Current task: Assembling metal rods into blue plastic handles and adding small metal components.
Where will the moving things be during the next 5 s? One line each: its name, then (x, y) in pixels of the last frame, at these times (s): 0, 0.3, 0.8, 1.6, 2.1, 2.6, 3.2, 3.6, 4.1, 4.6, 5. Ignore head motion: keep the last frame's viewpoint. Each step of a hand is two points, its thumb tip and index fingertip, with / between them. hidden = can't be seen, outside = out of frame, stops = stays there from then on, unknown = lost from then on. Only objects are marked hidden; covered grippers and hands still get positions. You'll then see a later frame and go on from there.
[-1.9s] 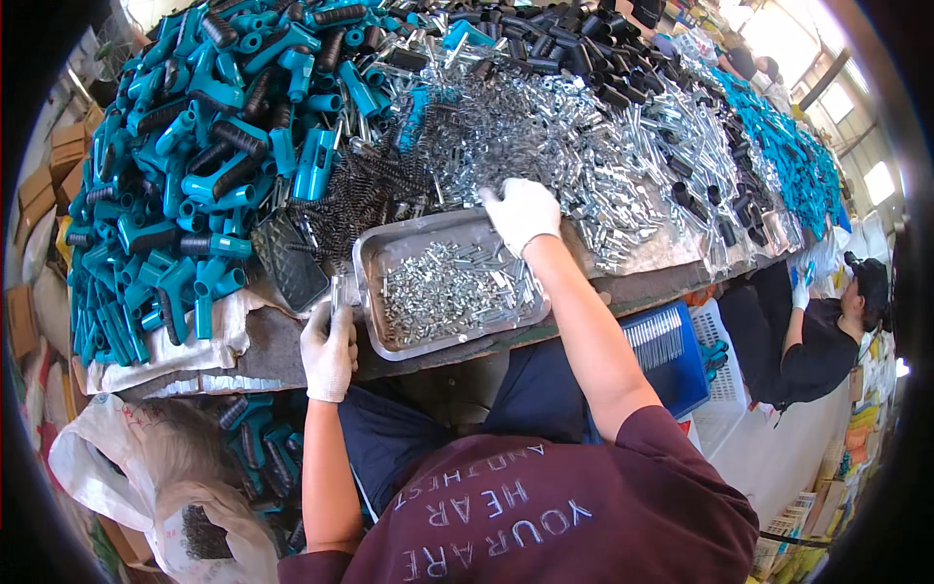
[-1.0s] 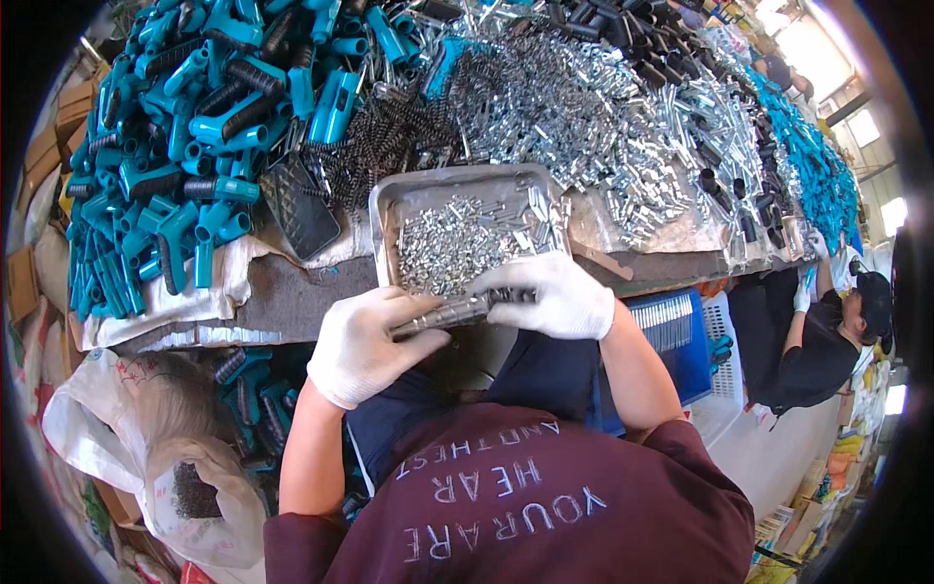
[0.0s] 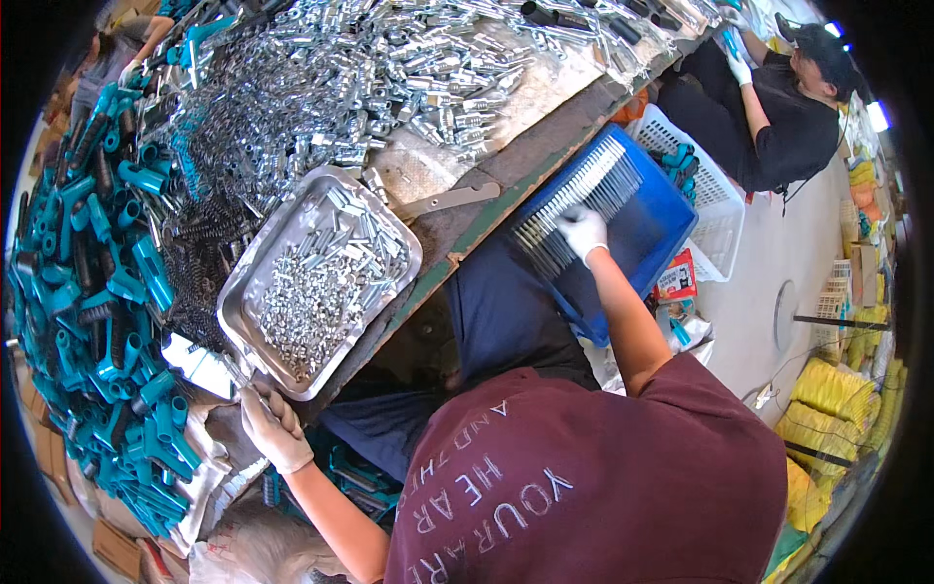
steel tube barrel: (239, 375) (246, 379) (239, 375) (377, 331) (342, 368) (343, 368) (340, 362) (310, 364) (279, 371) (272, 374) (317, 379)
thin metal rod: hidden hidden hidden (433, 281) (383, 325) (360, 319) (343, 328) hidden hidden hidden hidden
teal slotted plastic sleeve: (158, 272) (158, 272) (158, 272) (158, 272) (158, 272) (158, 272) (158, 272) (158, 272) (158, 276) (157, 209) (393, 243)
left hand: (241, 390)/(263, 392) (240, 391)/(264, 394) (240, 389)/(262, 391) (404, 345)/(394, 344) (359, 389)/(359, 381) (344, 392)/(340, 383) (334, 394)/(349, 399) (308, 401)/(320, 394) (284, 395)/(299, 396) (279, 397)/(298, 400) (315, 405)/(323, 398)
right hand: (557, 218)/(559, 218) (529, 251)/(533, 242) (598, 171)/(601, 169) (435, 275)/(418, 278) (394, 255)/(385, 249) (371, 272)/(363, 276) (344, 318)/(332, 319) (310, 320)/(297, 323) (159, 274)/(157, 268) (165, 218)/(168, 182) (388, 210)/(383, 194)

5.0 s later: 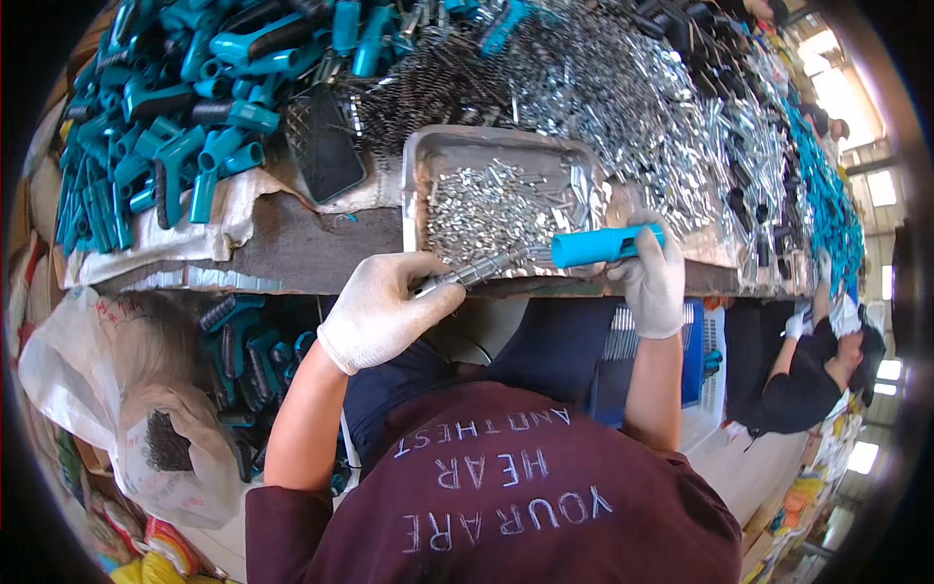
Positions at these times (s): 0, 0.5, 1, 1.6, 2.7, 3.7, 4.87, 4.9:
steel tube barrel: (471, 273) (500, 299) hidden hidden hidden (552, 330) (572, 330) (572, 330)
teal slotted plastic sleeve: (603, 245) (555, 284) (516, 293) (474, 236) (567, 243) (543, 241) (566, 241) (566, 241)
left hand: (452, 291)/(447, 291) (476, 283)/(477, 302) (515, 307)/(519, 302) (469, 264)/(470, 256) (558, 275)/(549, 258) (555, 245)/(540, 240) (533, 221)/(525, 213) (536, 223)/(527, 215)
right hand: (635, 229)/(628, 215) (605, 262)/(588, 257) (547, 265)/(526, 269) (551, 239)/(552, 228) (574, 251)/(550, 234) (569, 244)/(537, 226) (593, 234)/(562, 236) (592, 234)/(562, 237)

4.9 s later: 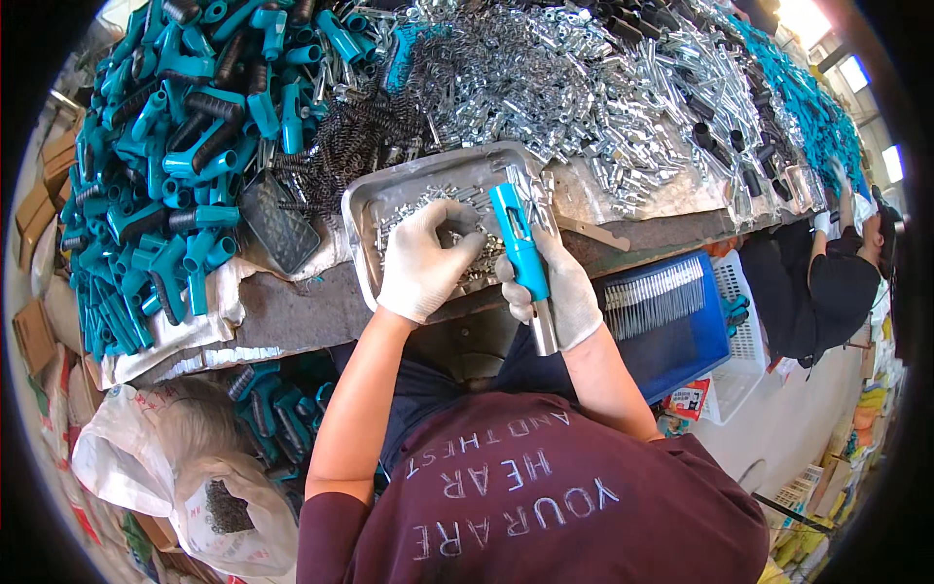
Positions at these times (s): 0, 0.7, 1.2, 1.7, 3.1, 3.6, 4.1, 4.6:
steel tube barrel: (544, 327) (534, 345) (540, 338) hidden (553, 369) (538, 338) (524, 311) hidden
teal slotted plastic sleeve: (520, 241) (515, 243) (529, 239) (603, 197) (483, 325) (481, 251) (496, 257) (499, 258)
black grip sleeve: hidden hidden hidden hidden (417, 288) (465, 213) (480, 211) (491, 213)
left hand: (476, 235)/(468, 230) (507, 237)/(496, 238) (513, 243)/(497, 249) (583, 246)/(572, 294) (410, 271)/(406, 258) (440, 152)/(420, 143) (322, 53)/(333, 61) (444, 84)/(428, 116)
right hand: (540, 227)/(508, 240) (538, 232)/(500, 255) (554, 230)/(512, 258) (622, 192)/(591, 194) (492, 333)/(480, 346) (471, 229)/(470, 242) (488, 221)/(482, 240) (486, 233)/(483, 240)

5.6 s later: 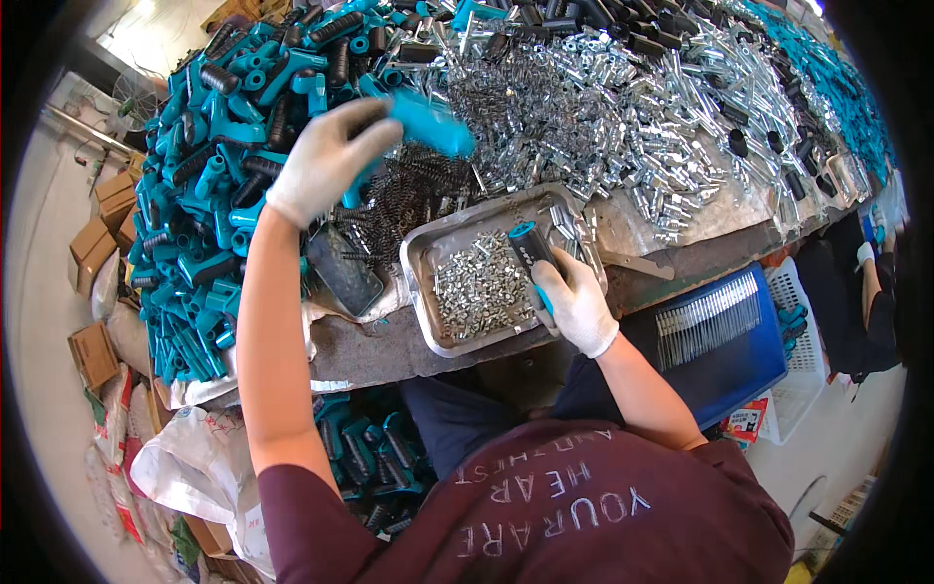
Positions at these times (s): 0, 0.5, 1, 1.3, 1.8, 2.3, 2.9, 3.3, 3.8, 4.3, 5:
steel tube barrel: hidden hidden (565, 433) (579, 427) (581, 420) (583, 413) (585, 423) hidden hidden hidden (637, 397)
teal slotted plastic sleeve: (543, 296) (547, 329) (543, 389) (563, 378) (555, 376) (549, 375) (554, 380) (543, 419) (551, 389) (543, 413) (617, 347)
black grip sleeve: (531, 250) (517, 309) (514, 348) (544, 332) (524, 315) (521, 325) (522, 336) (521, 384) (515, 350) (504, 381) (600, 305)
teal and black pistol-grip handle: (413, 124) (450, 260) (498, 209) (424, 288) (465, 260) (467, 257) (460, 256) (401, 327) (443, 298) (439, 320) (543, 223)
left hand: (395, 131)/(389, 109) (437, 265)/(424, 255) (406, 207)/(488, 212) (247, 253)/(405, 255) (473, 227)/(413, 246) (478, 240)/(443, 230) (479, 262)/(451, 222) (305, 258)/(385, 276) (433, 233)/(519, 222) (472, 193)/(518, 195) (514, 203)/(511, 196)
right hand: (534, 263)/(528, 278) (511, 333)/(522, 304) (538, 335)/(495, 379) (586, 310)/(512, 365) (519, 339)/(523, 317) (527, 341)/(509, 347) (538, 328)/(505, 363) (564, 361)/(485, 413) (526, 362)/(508, 381) (515, 395)/(506, 410) (619, 300)/(573, 329)

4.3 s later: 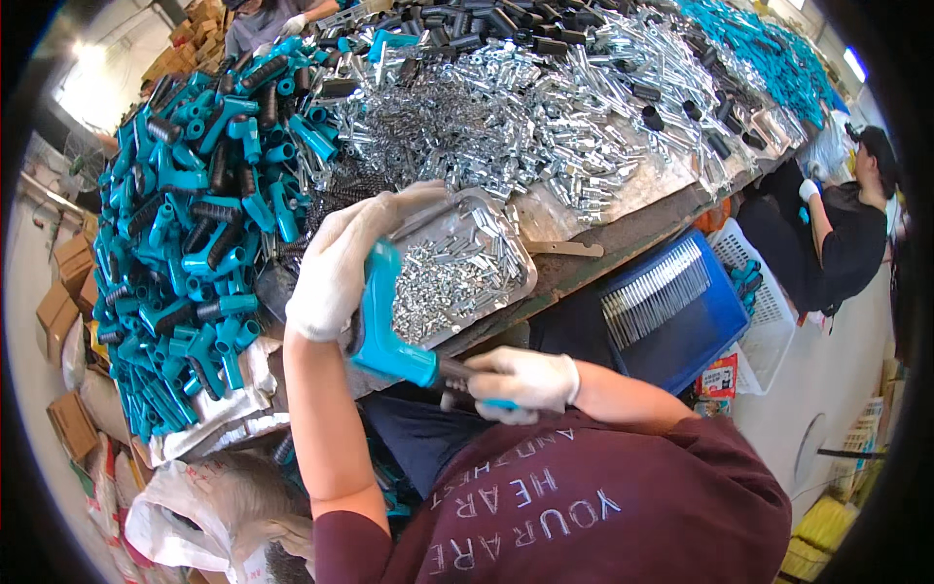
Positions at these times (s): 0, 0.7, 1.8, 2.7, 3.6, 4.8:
steel tube barrel: hidden (589, 370) (643, 246) (516, 324) (504, 329) (505, 311)
teal slotted plastic sleeve: (498, 401) (557, 326) (689, 275) (575, 299) (569, 305) (565, 290)
black grip sleeve: (454, 377) (533, 290) (719, 296) (622, 279) (622, 283) (612, 272)
teal and black pistol-grip handle: (379, 324) (468, 223) (756, 313) (649, 252) (657, 247) (652, 257)
metal nozzle tip: hidden hidden hidden (464, 343) (442, 347) (449, 330)
left hand: (388, 198)/(433, 197) (432, 206)/(432, 203) (597, 228)/(585, 227) (471, 349)/(461, 334) (456, 353)/(456, 361) (448, 323)/(439, 294)
right hand: (466, 387)/(462, 406) (550, 281)/(513, 317) (669, 253)/(647, 233) (527, 330)/(511, 305) (510, 349)/(494, 313) (520, 301)/(503, 293)

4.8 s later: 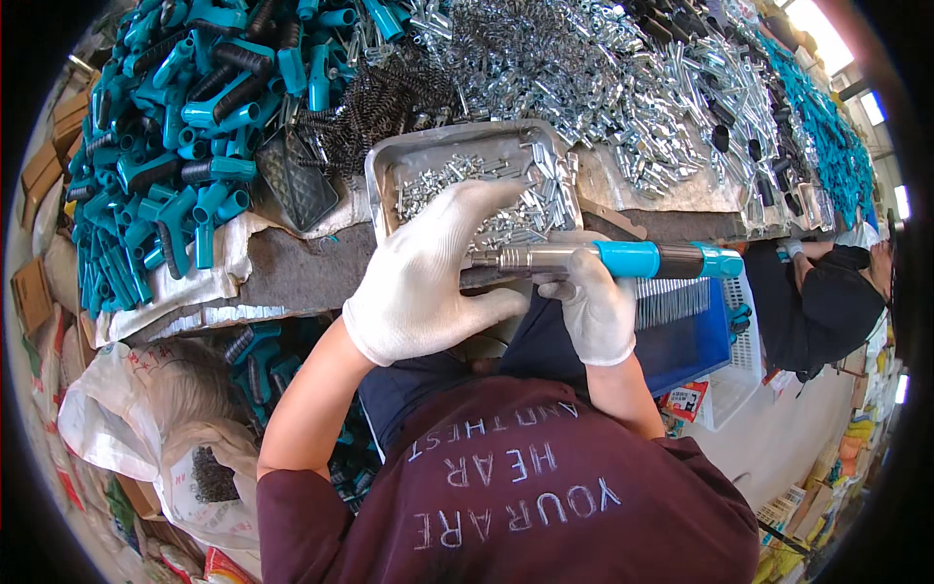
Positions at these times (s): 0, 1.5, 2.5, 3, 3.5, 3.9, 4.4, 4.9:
teal slotted plastic sleeve: (626, 260) (475, 316) hidden hidden hidden hidden hidden hidden
black grip sleeve: (679, 261) (494, 316) hidden hidden hidden hidden hidden hidden
teal and black pistol-grip handle: (721, 263) hidden hidden hidden hidden (435, 375) (249, 516) hidden
left hand: (519, 250)/(510, 214) (421, 294)/(421, 283) (513, 342)/(516, 318) (513, 346)/(513, 326) (508, 346)/(496, 335) (445, 386)/(427, 380) (236, 469)/(246, 485) (268, 462)/(260, 476)
right hand: (578, 254)/(556, 239) (492, 328)/(506, 318) (462, 325)/(469, 311) (469, 318)/(475, 303) (500, 282)/(481, 295) (482, 276)/(477, 278) (497, 282)/(486, 290) (488, 312)/(478, 314)

